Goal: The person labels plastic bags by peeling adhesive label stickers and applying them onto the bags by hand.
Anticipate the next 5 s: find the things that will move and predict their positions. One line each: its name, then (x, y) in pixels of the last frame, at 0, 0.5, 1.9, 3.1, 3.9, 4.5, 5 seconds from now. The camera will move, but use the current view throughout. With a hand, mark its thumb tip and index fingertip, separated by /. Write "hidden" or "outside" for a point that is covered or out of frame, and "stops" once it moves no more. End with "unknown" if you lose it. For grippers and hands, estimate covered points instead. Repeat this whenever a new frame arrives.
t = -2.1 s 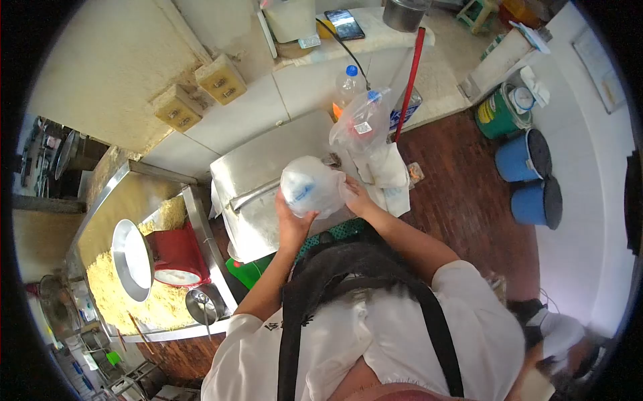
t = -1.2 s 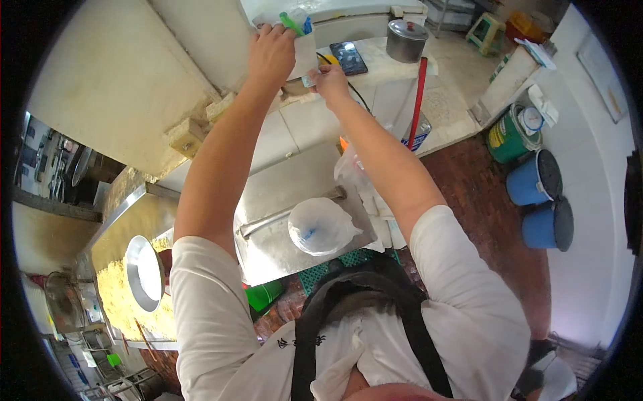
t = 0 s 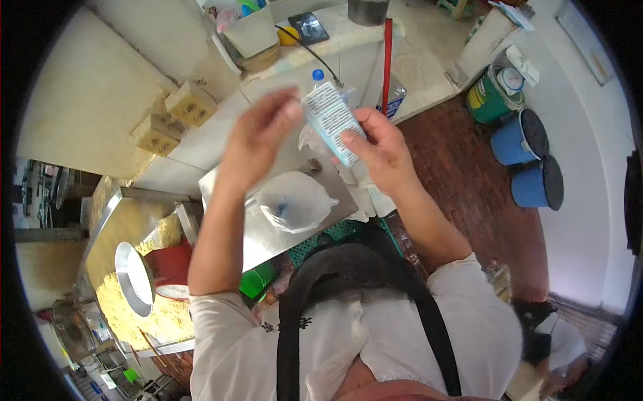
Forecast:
long strip of label stickers on blue backing: (334, 122) (277, 180) (273, 219) (258, 233) (229, 199) (261, 196) (321, 173)
left hand: (296, 108)/(295, 100) (283, 202)/(275, 186) (228, 197)/(230, 190) (211, 209)/(218, 209) (173, 201)/(175, 197) (152, 184)/(149, 183) (180, 218)/(183, 217)
right hand: (343, 133)/(339, 120) (268, 154)/(268, 116) (299, 234)/(293, 223) (286, 260)/(272, 250) (263, 208)/(268, 208) (307, 220)/(290, 204) (379, 148)/(371, 130)

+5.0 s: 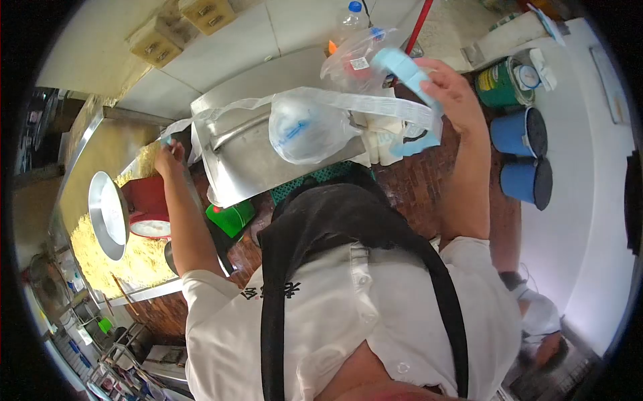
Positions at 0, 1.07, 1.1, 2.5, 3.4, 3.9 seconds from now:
long strip of label stickers on blue backing: (342, 102) (325, 85) (323, 85) (221, 120) (261, 147) (277, 131)
left hand: (165, 143)/(169, 142) (183, 120)/(171, 118) (188, 109)/(176, 107) (222, 114)/(224, 110) (262, 168)/(262, 162) (285, 177)/(285, 172)
right hand: (422, 87)/(414, 68) (458, 79)/(457, 66) (452, 78)/(451, 66) (253, 116)/(241, 95) (283, 152)/(287, 142) (295, 172)/(300, 162)

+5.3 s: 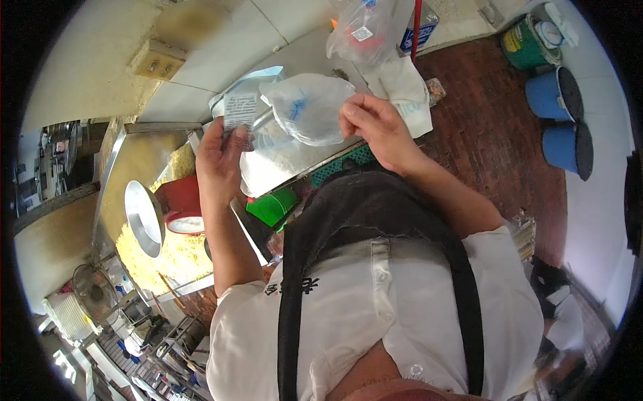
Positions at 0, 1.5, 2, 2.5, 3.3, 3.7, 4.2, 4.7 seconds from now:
long strip of label stickers on blue backing: (241, 105) (258, 90) (255, 78) (261, 83) (97, 187) (242, 126) (289, 70) (330, 39)
translucent plastic bag: (309, 108) (315, 94) (313, 88) (309, 86) (269, 65) (310, 112) (357, 11) (366, 39)
white printed label sticker: (347, 116) (337, 78) (314, 106) (317, 110) (261, 113) (336, 42) (377, 14) (381, 26)
left hand: (244, 126)/(248, 123) (277, 92)/(263, 91) (277, 69)/(260, 88) (284, 75)/(272, 87) (105, 161)/(129, 157) (273, 51)/(267, 31) (327, 28)/(326, 29) (334, 51)/(326, 35)
right hand: (344, 113)/(340, 116) (345, 73)/(337, 72) (321, 143)/(322, 121) (313, 112)/(341, 69) (339, 77)/(335, 71) (347, 14)/(337, 0) (385, 15)/(383, 9) (387, 41)/(400, 30)

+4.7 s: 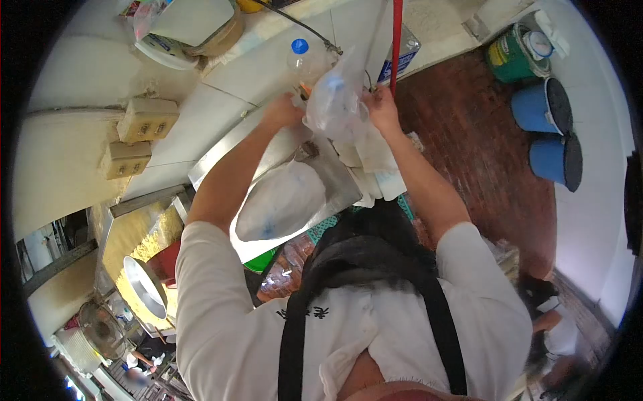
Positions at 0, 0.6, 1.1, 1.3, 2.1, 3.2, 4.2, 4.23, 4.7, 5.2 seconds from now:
long strip of label stickers on blue backing: (298, 100) (280, 149) (241, 195) (230, 212) (224, 247) (245, 223) (110, 284) (111, 282) (231, 175) (265, 153)
translucent plastic bag: (337, 100) (338, 110) (341, 122) (341, 122) (341, 122) (341, 122) (341, 122) (341, 122) hidden hidden
translucent plastic bag: (281, 203) (281, 203) (281, 203) (281, 203) (281, 203) (280, 197) (228, 223) (230, 222) (355, 179) (337, 103)
white printed label sticker: (351, 92) (356, 107) hidden hidden hidden hidden hidden hidden hidden hidden
white printed label sticker: hidden hidden hidden (233, 205) (237, 238) (289, 217) (180, 252) (185, 254) hidden hidden
left hand: (303, 116)/(295, 94) (313, 131)/(310, 113) (257, 208)/(249, 201) (223, 216)/(222, 210) (218, 252)/(219, 244) (263, 229)/(249, 212) (117, 317)/(115, 284) (124, 320)/(122, 286) (227, 159)/(227, 114) (303, 95)/(304, 98)
right hand: (359, 102)/(374, 84) (355, 131)/(358, 96) (241, 211)/(241, 181) (233, 199)/(240, 181) (241, 236)/(242, 226) (287, 214)/(313, 167) (307, 212)/(295, 197) (311, 213)/(297, 196) (354, 141)/(342, 121) (370, 92)/(361, 84)

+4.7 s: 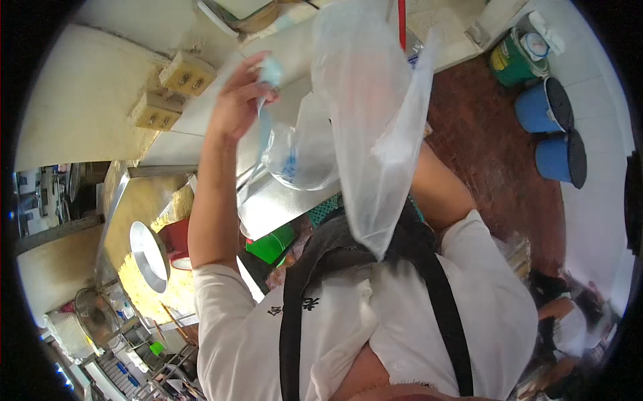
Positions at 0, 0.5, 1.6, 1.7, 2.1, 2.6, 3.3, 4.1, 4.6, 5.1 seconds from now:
long strip of label stickers on blue backing: (266, 105) (291, 110) hidden hidden (233, 150) (286, 198) (296, 190) (300, 202) (284, 201) (277, 124)
translucent plastic bag: (372, 120) (354, 74) (350, 87) (354, 88) stops
white printed label sticker: hidden hidden hidden hidden hidden hidden hidden (301, 200) (307, 187) (308, 166)
left hand: (266, 87)/(270, 57) (326, 64)/(326, 67) (354, 112)/(354, 98) (347, 112)/(345, 102) (239, 107)/(236, 94) (284, 186)/(288, 181) (289, 201)/(289, 191) (298, 204)/(293, 192) (275, 208)/(267, 197) (286, 155)/(275, 142)
right hand: (371, 77)/(361, 64) (381, 63)/(373, 58) (355, 102)/(359, 76) (366, 107)/(368, 83) (399, 134)/(401, 118) (330, 205)/(323, 177) (305, 186)/(313, 176) (304, 197)/(301, 187) (315, 184)/(317, 180) (319, 183)/(313, 171)

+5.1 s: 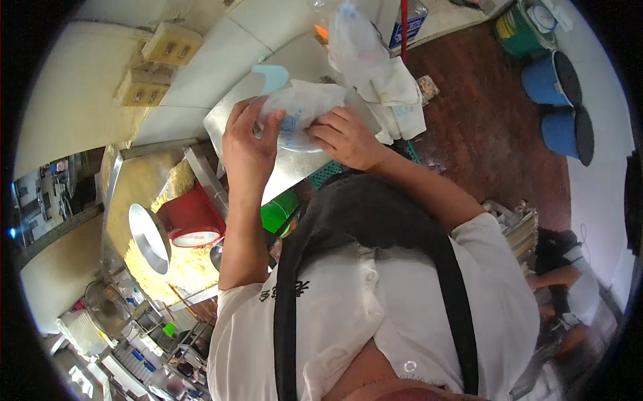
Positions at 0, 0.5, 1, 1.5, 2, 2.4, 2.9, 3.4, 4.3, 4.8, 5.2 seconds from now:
long strip of label stickers on blue backing: (269, 80) (252, 86) (169, 102) (180, 52) (305, 52) (320, 15) (265, 92) (261, 87) (253, 77) (259, 103) (230, 123)
translucent plastic bag: (299, 110) (295, 104) (250, 97) (284, 88) (343, 23) (347, 33) (336, 45) (350, 57) (354, 43) stops
white printed label sticker: (306, 125) (311, 114) (241, 105) hidden hidden hidden hidden hidden hidden hidden hidden
left hand: (281, 112)/(268, 100) (267, 106)/(260, 123) (153, 128)/(162, 110) (176, 92)/(180, 79) (325, 19)/(331, 18) (329, 34)/(325, 31) (314, 35)/(312, 33) (333, 62)/(327, 57) (278, 47)/(273, 45) (250, 107)/(230, 88) (223, 133)/(230, 130)
right hand: (320, 143)/(312, 130) (320, 101)/(343, 67) (338, 104)/(349, 77) (352, 47)/(339, 38) (366, 3)/outside (359, 7)/outside (371, 19)/(372, 19) (371, 43)/(382, 29) (391, 52)/(396, 28) (250, 109)/(255, 98) (244, 143)/(230, 125)

